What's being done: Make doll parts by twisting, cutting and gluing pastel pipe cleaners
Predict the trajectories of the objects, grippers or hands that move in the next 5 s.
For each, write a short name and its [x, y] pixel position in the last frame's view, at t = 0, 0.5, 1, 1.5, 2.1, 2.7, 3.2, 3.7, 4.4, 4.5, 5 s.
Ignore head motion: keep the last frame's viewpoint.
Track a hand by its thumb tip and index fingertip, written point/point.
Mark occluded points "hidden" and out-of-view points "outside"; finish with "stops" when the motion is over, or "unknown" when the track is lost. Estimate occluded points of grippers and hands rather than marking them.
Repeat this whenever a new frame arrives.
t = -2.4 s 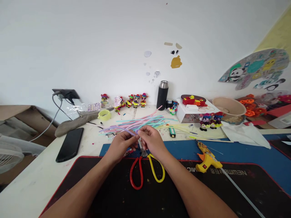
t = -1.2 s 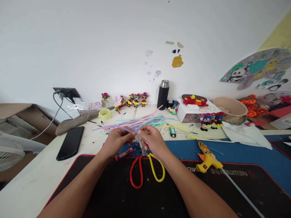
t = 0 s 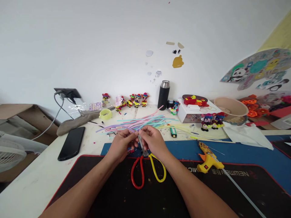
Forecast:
lavender pipe cleaner: [122, 127] [125, 119] [121, 121] [119, 123] [119, 131] [117, 128] [117, 125] [123, 120] [121, 123] [121, 122] [123, 120]
left hand: [140, 132]/[137, 137] [137, 133]/[134, 137] [137, 132]/[133, 135] [138, 131]/[137, 134] [140, 134]/[139, 137] [137, 132]/[134, 134] [136, 135]/[134, 138] [137, 137]/[134, 141] [138, 133]/[135, 136] [137, 134]/[134, 137] [138, 139]/[133, 141]
right hand: [138, 130]/[142, 135] [136, 134]/[139, 137] [136, 132]/[139, 135] [138, 133]/[140, 134] [139, 130]/[142, 133] [137, 133]/[140, 136] [138, 137]/[139, 138] [138, 140]/[138, 141] [138, 134]/[140, 136] [138, 135]/[139, 137] [136, 139]/[138, 141]

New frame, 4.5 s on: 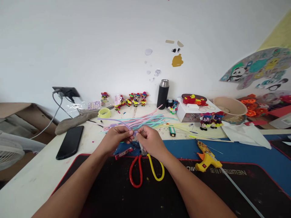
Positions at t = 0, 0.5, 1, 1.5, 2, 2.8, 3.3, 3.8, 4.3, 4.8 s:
lavender pipe cleaner: [120, 121] [121, 119] [119, 125] [116, 125] [117, 120] [119, 126] [118, 132] [121, 128] [121, 121] [118, 126]
left hand: [136, 133]/[133, 136] [136, 138]/[132, 140] [138, 130]/[135, 135] [135, 130]/[134, 134] [136, 131]/[132, 135] [117, 118]/[119, 120] [105, 115]/[110, 115] [97, 114]/[96, 113] [131, 126]/[133, 124] [128, 130]/[131, 124]
right hand: [136, 134]/[138, 136] [135, 138]/[136, 140] [136, 131]/[138, 134] [137, 132]/[138, 135] [137, 135]/[138, 137] [136, 138]/[137, 140] [135, 139]/[136, 142] [138, 130]/[141, 133] [140, 127]/[142, 130] [138, 130]/[139, 134]

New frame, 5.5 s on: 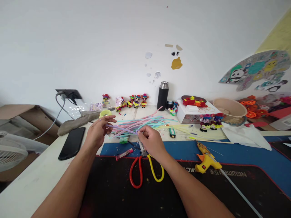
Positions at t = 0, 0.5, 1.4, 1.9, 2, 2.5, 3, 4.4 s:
lavender pipe cleaner: [120, 128] [125, 118] [118, 121] [117, 121] [117, 121] [133, 122] [121, 119] [118, 127]
left hand: [110, 123]/[114, 117] [123, 128]/[123, 121] [137, 133]/[133, 136] [136, 133]/[132, 136] [136, 134]/[131, 137] [135, 138]/[134, 141] [137, 131]/[133, 135] [139, 133]/[137, 136]
right hand: [138, 132]/[139, 135] [141, 127]/[144, 130] [137, 133]/[138, 136] [136, 135]/[137, 137] [136, 136]/[137, 138] [136, 141]/[136, 143] [136, 134]/[137, 135] [138, 133]/[139, 136]

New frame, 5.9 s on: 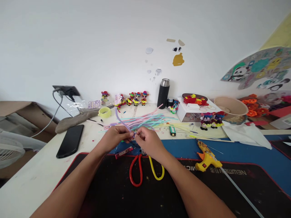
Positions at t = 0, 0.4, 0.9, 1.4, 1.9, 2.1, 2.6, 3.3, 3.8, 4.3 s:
lavender pipe cleaner: [122, 122] [122, 121] [119, 121] [121, 123] [121, 121] [119, 121] [122, 124] [119, 122] [115, 120] [125, 124]
left hand: [136, 135]/[133, 138] [136, 131]/[134, 134] [135, 131]/[134, 134] [137, 133]/[133, 138] [135, 131]/[131, 136] [135, 131]/[132, 135] [137, 132]/[134, 137] [137, 133]/[134, 137] [131, 125]/[129, 131] [137, 133]/[133, 139]
right hand: [136, 136]/[137, 138] [136, 132]/[137, 134] [136, 133]/[137, 134] [136, 135]/[137, 136] [138, 133]/[139, 134] [137, 131]/[139, 133] [135, 132]/[139, 135] [134, 132]/[139, 135] [136, 129]/[138, 128] [137, 130]/[139, 134]

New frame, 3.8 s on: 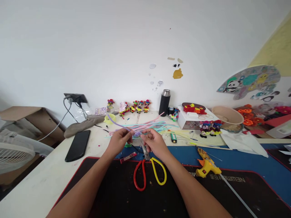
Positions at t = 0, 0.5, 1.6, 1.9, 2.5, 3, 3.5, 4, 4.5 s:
lavender pipe cleaner: [121, 127] [130, 130] [118, 125] [128, 128] [127, 128] [128, 129] [132, 129] [131, 129] [138, 134]
left hand: [136, 131]/[133, 137] [141, 139]/[137, 144] [126, 125]/[124, 132] [135, 132]/[130, 138] [133, 131]/[129, 137] [133, 131]/[128, 137] [137, 133]/[134, 141] [138, 134]/[135, 139] [141, 141]/[138, 145]
right hand: [140, 135]/[142, 134] [141, 136]/[143, 140] [146, 131]/[146, 135] [142, 134]/[143, 131] [141, 138]/[140, 134] [140, 140]/[138, 139] [139, 142]/[138, 142] [139, 140]/[139, 143] [142, 135]/[143, 139]

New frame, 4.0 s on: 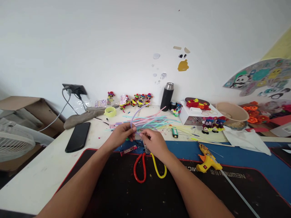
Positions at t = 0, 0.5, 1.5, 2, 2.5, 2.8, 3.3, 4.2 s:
lavender pipe cleaner: [131, 122] [139, 128] [132, 124] [132, 126] [123, 121] [125, 124] [122, 125] [131, 121]
left hand: [139, 128]/[135, 133] [142, 135]/[139, 139] [139, 131]/[137, 133] [135, 127]/[132, 129] [137, 126]/[133, 129] [137, 127]/[134, 130] [132, 124]/[129, 126] [140, 131]/[137, 133]
right hand: [140, 134]/[140, 137] [143, 129]/[144, 133] [142, 131]/[144, 136] [140, 139]/[142, 141] [139, 132]/[140, 133] [139, 133]/[141, 136] [140, 136]/[142, 141] [141, 131]/[140, 136]

